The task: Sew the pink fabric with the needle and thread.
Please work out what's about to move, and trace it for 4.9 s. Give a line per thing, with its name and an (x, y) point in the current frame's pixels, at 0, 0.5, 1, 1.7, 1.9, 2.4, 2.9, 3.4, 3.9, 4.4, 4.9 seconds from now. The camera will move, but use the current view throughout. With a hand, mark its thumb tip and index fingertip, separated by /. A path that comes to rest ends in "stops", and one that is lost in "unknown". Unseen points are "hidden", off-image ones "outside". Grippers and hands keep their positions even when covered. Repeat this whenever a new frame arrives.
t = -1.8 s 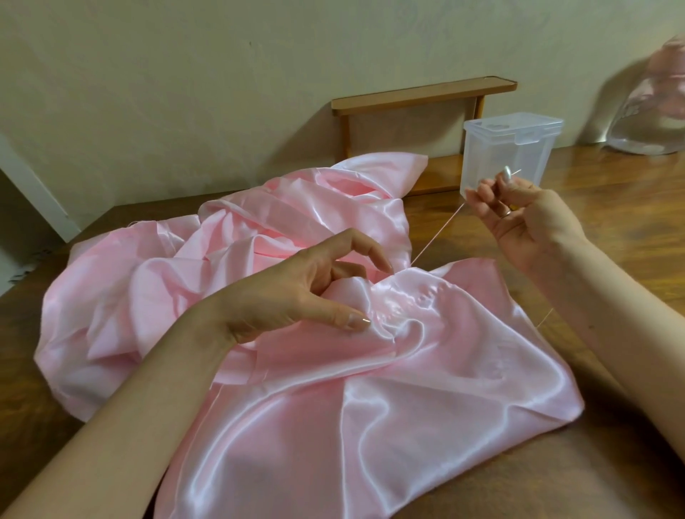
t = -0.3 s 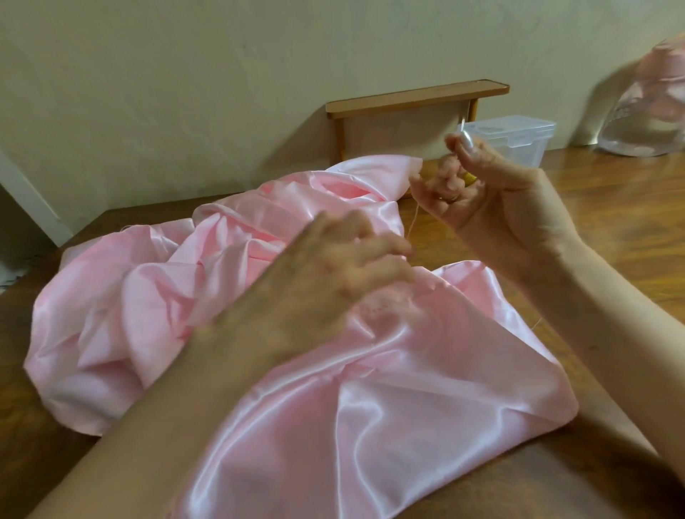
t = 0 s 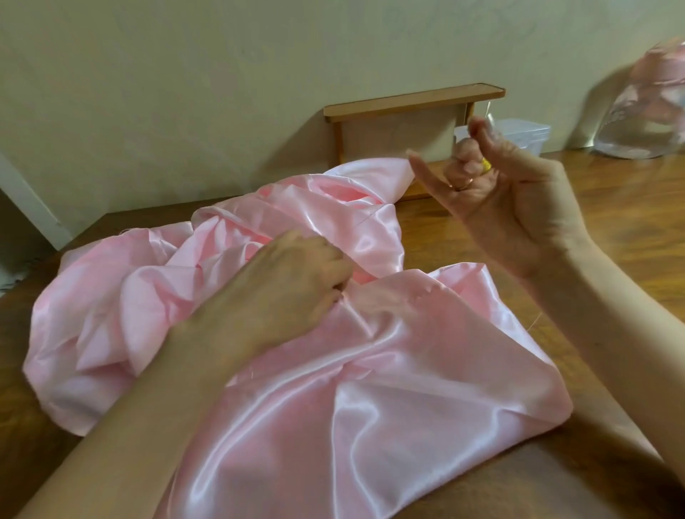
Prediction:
sewing needle with pink thread: (488, 109) (337, 306) (340, 275) (393, 234) (395, 234) (408, 225) (410, 224) (413, 219) (441, 197) (473, 188) (492, 174)
left hand: (330, 291)/(328, 299) (325, 270)/(325, 281) (337, 275)/(331, 279) (324, 270)/(325, 266) (336, 301)/(322, 288) (326, 289)/(306, 285) (310, 286)/(339, 296) (356, 315)/(341, 279) (356, 299)/(340, 293) (358, 299)/(341, 288) (345, 287)/(344, 283)
right hand: (468, 138)/(467, 132) (345, 318)/(348, 319) (348, 284)/(342, 275) (389, 237)/(394, 240) (391, 236)/(396, 242) (404, 225)/(409, 230) (407, 223)/(413, 229) (409, 220)/(416, 225) (427, 199)/(425, 210) (448, 201)/(451, 190) (465, 192)/(468, 181)

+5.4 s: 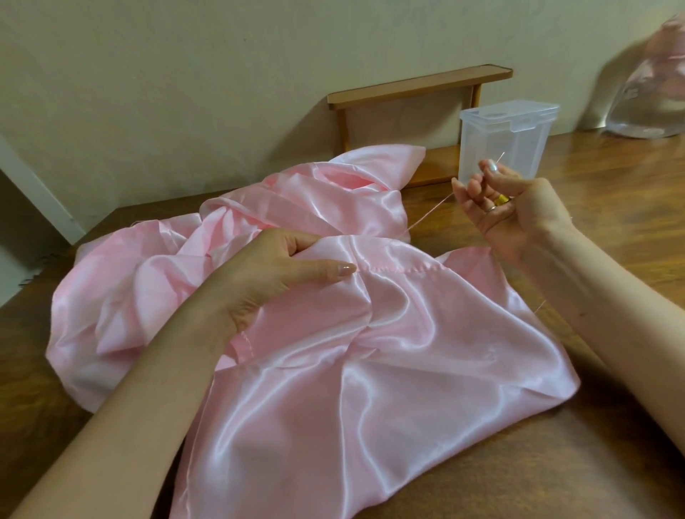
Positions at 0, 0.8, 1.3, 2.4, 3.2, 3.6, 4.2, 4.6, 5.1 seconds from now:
pink satin fabric: (312, 324) (307, 322) (306, 325) (309, 328) (309, 319) (303, 319) (298, 327) (297, 323) (304, 306)
sewing needle with pink thread: (500, 158) (357, 272) (360, 267) (374, 240) (361, 226) (334, 265) (330, 276) (320, 257) (359, 256)
left hand: (356, 272)/(356, 267) (338, 272)/(335, 279) (345, 292)/(348, 239) (359, 276)/(353, 274) (307, 248)/(324, 259) (312, 263)/(311, 270) (324, 260)/(314, 264) (324, 264)/(324, 264) (332, 269)/(322, 273)
right hand: (476, 177)/(477, 166) (358, 285)/(369, 273) (370, 277)/(384, 266) (371, 246)/(391, 232) (358, 232)/(383, 227) (339, 277)/(355, 272) (328, 292)/(337, 292) (317, 263)/(323, 256) (360, 245)/(363, 249)

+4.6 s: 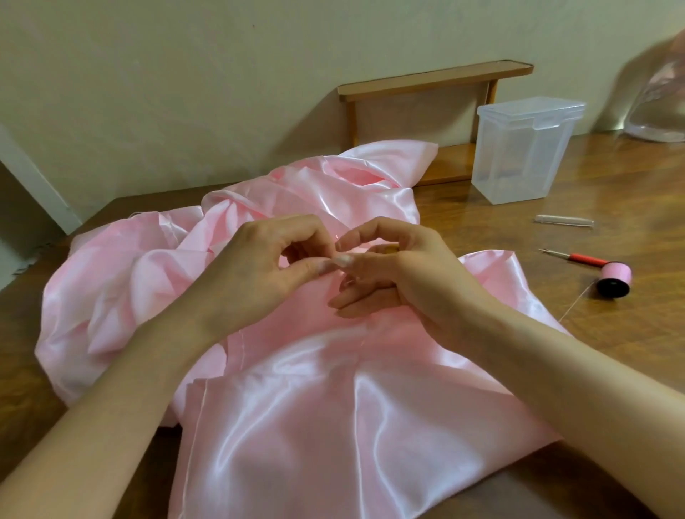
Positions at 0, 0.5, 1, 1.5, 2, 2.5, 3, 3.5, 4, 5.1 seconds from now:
pink satin fabric: (310, 330) (318, 319) (322, 311) (326, 314) (328, 317) (328, 317) (326, 319) (327, 321) (329, 323) (330, 330)
sewing needle with pink thread: (333, 257) (372, 256) (399, 246) (400, 243) (417, 238) (431, 191) (376, 293) (401, 271) (414, 251) (361, 288)
left hand: (336, 264)/(336, 264) (345, 270)/(333, 273) (343, 275)/(334, 276) (347, 287)/(341, 288) (348, 285)/(342, 288) (351, 286)/(344, 286) (342, 284)/(340, 287) (344, 287)/(340, 289) (343, 291)/(343, 291) (353, 303)/(346, 298)
right hand: (329, 263)/(336, 256) (375, 245)/(377, 248) (398, 240)/(392, 241) (400, 234)/(393, 238) (409, 225)/(414, 230) (425, 197)/(426, 204) (376, 294)/(384, 290) (417, 270)/(412, 272) (425, 252)/(426, 254) (365, 285)/(356, 273)

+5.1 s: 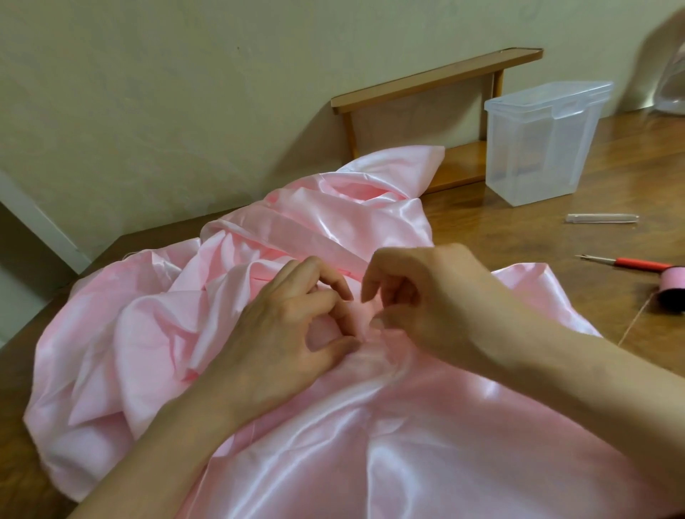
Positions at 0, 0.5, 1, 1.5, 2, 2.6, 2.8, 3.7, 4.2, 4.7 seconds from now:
sewing needle with pink thread: (369, 324) (376, 336) (376, 345) (377, 337) (380, 333) (384, 327) (387, 324) (401, 324) stops
left hand: (362, 343)/(353, 335) (368, 347)/(356, 342) (370, 365)/(363, 359) (370, 345)/(353, 345) (376, 346)/(379, 324) (376, 340)/(377, 324) (375, 336)/(377, 324) (372, 337)/(384, 325) stops
right hand: (374, 318)/(361, 308) (381, 337)/(377, 333) (380, 348)/(379, 342) (380, 341)/(379, 336) (385, 337)/(385, 335) (390, 328)/(393, 326) (391, 328)/(397, 323) (411, 325)/(415, 320) (412, 319)/(414, 316) (415, 315)/(415, 313)

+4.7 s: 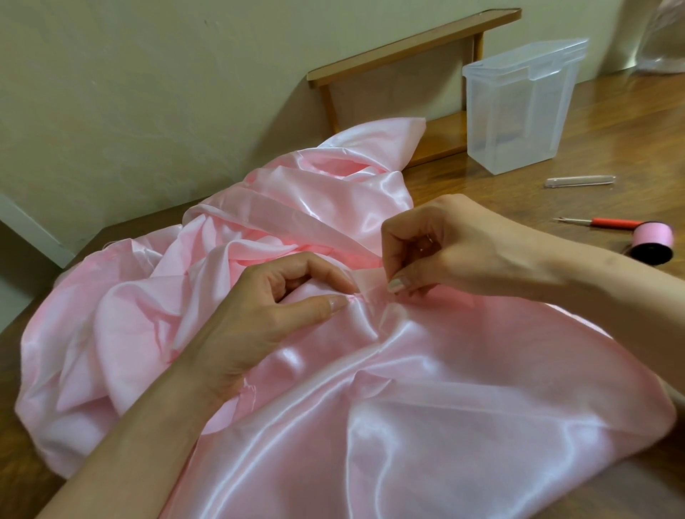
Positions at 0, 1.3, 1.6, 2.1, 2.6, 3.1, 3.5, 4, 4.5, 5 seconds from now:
sewing needle with pink thread: (382, 289) (387, 270) (385, 268) (387, 270) (395, 255) (380, 247) (357, 241) (362, 241) (364, 236) (358, 206)
left hand: (352, 309)/(360, 295) (357, 312)/(359, 298) (353, 308)/(363, 291) (354, 313)/(367, 293) (353, 315)/(362, 281) (354, 304)/(367, 294) (346, 303)/(370, 296) (365, 307)/(361, 315) (344, 299)/(362, 292) (327, 281)/(353, 251)
right hand: (395, 285)/(393, 282) (401, 269)/(400, 271) (401, 266)/(402, 265) (403, 266)/(402, 266) (405, 254)/(410, 248) (378, 255)/(398, 246) (359, 237)/(375, 236) (363, 236)/(375, 237) (363, 233)/(375, 233) (369, 207)/(365, 196)

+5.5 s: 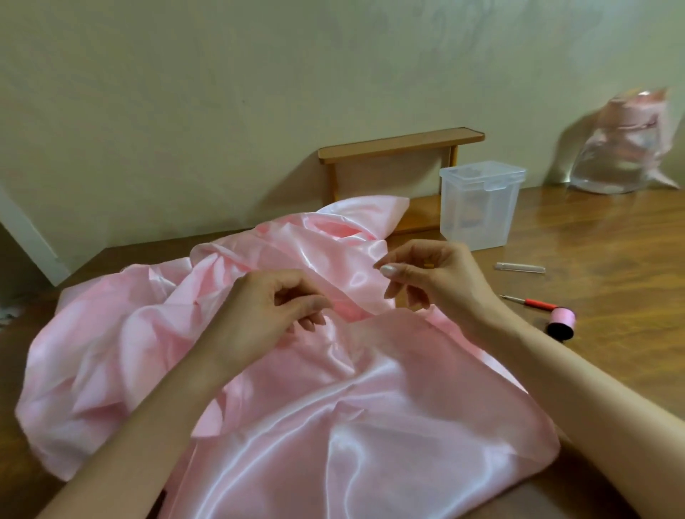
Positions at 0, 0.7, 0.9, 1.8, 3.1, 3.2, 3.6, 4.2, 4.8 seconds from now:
sewing needle with pink thread: (377, 273) (370, 326) (370, 326) hidden hidden hidden hidden hidden hidden
red-handled seam ripper: (532, 302) (519, 300) (517, 303) (342, 332) (367, 322) (367, 320) (360, 321) (357, 320) (387, 281)
left hand: (324, 302)/(330, 308) (320, 302)/(334, 293) (323, 302)/(342, 280) (308, 272)/(320, 242) (340, 325)/(352, 292) (339, 326)/(351, 294) (339, 326)/(351, 297) (347, 318)/(352, 319) (328, 305)/(336, 301)
right hand: (382, 269)/(379, 271) (521, 310)/(532, 292) (530, 302)/(534, 295) (318, 333)/(328, 338) (370, 331)/(374, 327) (369, 329)/(376, 325) (366, 322)/(369, 329) (362, 321)/(362, 330) (390, 283)/(396, 297)

